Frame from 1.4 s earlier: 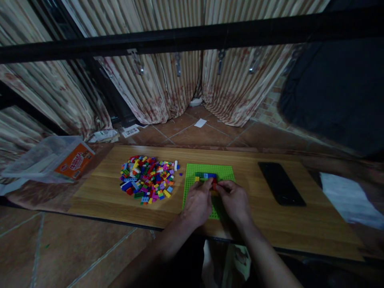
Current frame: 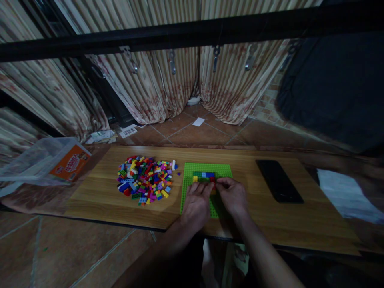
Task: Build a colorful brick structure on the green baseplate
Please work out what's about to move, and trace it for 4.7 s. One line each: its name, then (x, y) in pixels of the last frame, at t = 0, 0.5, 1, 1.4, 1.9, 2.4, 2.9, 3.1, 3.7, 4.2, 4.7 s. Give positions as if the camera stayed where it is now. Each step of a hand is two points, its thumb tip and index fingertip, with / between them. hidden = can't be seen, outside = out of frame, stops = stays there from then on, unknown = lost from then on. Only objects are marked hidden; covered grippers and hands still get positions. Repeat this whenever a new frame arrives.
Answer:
left hand: (206, 198)/(214, 184) (210, 199)/(216, 188) (209, 197)/(215, 189) (203, 202)/(214, 188) (170, 217)/(177, 209) (152, 206)/(154, 204) (143, 194)/(144, 184) (151, 188)/(154, 177) (133, 196)/(133, 193) (144, 192)/(146, 182) (148, 190)/(152, 185)
right hand: (219, 183)/(216, 182) (218, 184)/(216, 182) (218, 185)/(215, 180) (218, 182)/(216, 178) (213, 183)/(216, 186) (213, 186)/(217, 193) (214, 184)/(217, 191) (215, 183)/(217, 191) (215, 184)/(217, 190) (215, 184)/(217, 190) (211, 181)/(211, 184)

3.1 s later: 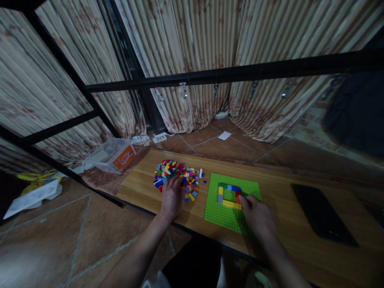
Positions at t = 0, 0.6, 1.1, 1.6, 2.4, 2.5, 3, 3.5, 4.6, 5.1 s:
small magenta brick cluster: hidden hidden hidden hidden (210, 200) (210, 200) (213, 201) (217, 201) (221, 202) (223, 205)
left hand: (182, 188)/(185, 178) (167, 191)/(167, 189) (175, 190)/(177, 182) (181, 188)/(183, 185) (217, 203)/(217, 202) (216, 202)/(216, 203) (219, 202)/(220, 203) (220, 201)/(221, 202) (218, 200)/(222, 197) (221, 206)/(222, 199)
right hand: (241, 197)/(242, 205) (241, 197)/(243, 205) (241, 198)/(242, 205) (238, 192)/(237, 196) (217, 198)/(210, 200) (217, 198)/(211, 201) (220, 196)/(216, 204) (229, 193)/(222, 198) (225, 196)/(223, 201) (228, 193)/(221, 203)

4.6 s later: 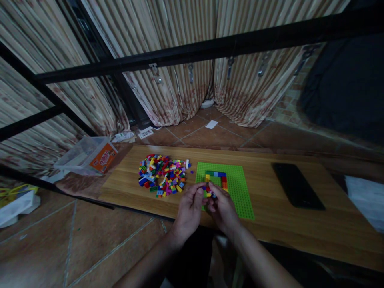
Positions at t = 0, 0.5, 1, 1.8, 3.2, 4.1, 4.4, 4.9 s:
small magenta brick cluster: (206, 190) (208, 193) (207, 194) (207, 195) (204, 193) (182, 165) hidden hidden
left hand: (203, 189)/(207, 185) (205, 194)/(207, 187) (208, 196)/(209, 190) (208, 198)/(211, 191) (205, 196)/(208, 191) (164, 177)/(168, 173) (163, 180)/(169, 173) (149, 179)/(152, 172)
right hand: (209, 184)/(208, 189) (211, 181)/(207, 191) (210, 183)/(209, 196) (208, 185)/(208, 195) (206, 187)/(206, 195) (182, 166)/(182, 164) (179, 172)/(175, 167) (177, 179)/(169, 173)

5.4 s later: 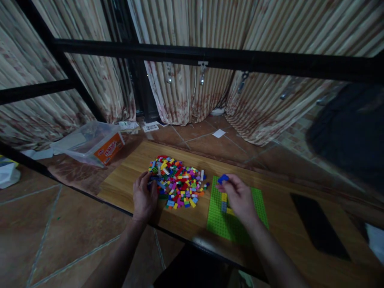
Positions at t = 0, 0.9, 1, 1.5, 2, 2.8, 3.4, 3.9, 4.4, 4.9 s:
blue brick: (223, 179) (257, 190) (258, 191) (251, 193) (236, 197) (235, 197) stops
right hand: (222, 181)/(219, 179) (257, 193)/(251, 186) (257, 193)/(252, 185) (250, 197)/(247, 189) (238, 200)/(231, 195) (247, 193)/(242, 190) (238, 191)/(240, 186) stops

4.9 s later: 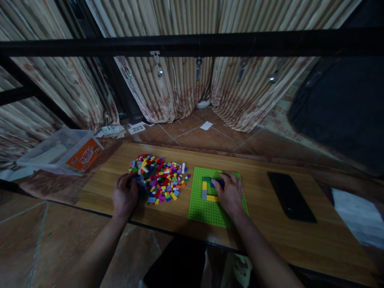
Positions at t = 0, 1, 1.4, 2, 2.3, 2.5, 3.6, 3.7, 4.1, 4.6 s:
green brick: hidden hidden hidden hidden hidden hidden (172, 176) (186, 177) (204, 183) (208, 187)
left hand: (135, 179)/(135, 176) (134, 179)/(135, 175) (134, 179)/(134, 175) (131, 184)/(134, 176) (129, 177)/(131, 169) (133, 173)/(138, 163) (174, 180)/(174, 173) (186, 183)/(185, 179) (203, 186)/(205, 183) (207, 190)/(210, 187)
right hand: (215, 180)/(218, 175) (224, 177)/(221, 175) (218, 181)/(219, 175) (219, 182)/(220, 177) (222, 182)/(222, 179) (221, 182)/(221, 180) (224, 180)/(222, 178) (226, 180)/(223, 178) stops

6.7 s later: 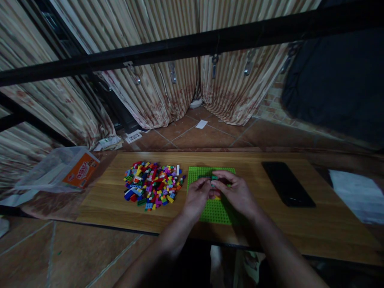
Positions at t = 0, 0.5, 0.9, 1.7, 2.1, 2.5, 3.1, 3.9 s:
green brick: (214, 178) (212, 186) (213, 188) (213, 188) (211, 187) (211, 187) (210, 189) hidden
left hand: (214, 179)/(214, 183) (204, 183)/(206, 183) (207, 189)/(210, 187) (208, 193)/(212, 188) (209, 204)/(218, 194) (210, 203)/(215, 196) (197, 213)/(208, 194) (147, 213)/(154, 207)
right hand: (213, 183)/(212, 174) (214, 191)/(209, 182) (216, 193)/(210, 184) (216, 182)/(216, 178) (215, 182)/(216, 178) (214, 183)/(216, 177) (215, 182)/(216, 176) (213, 186)/(218, 176)

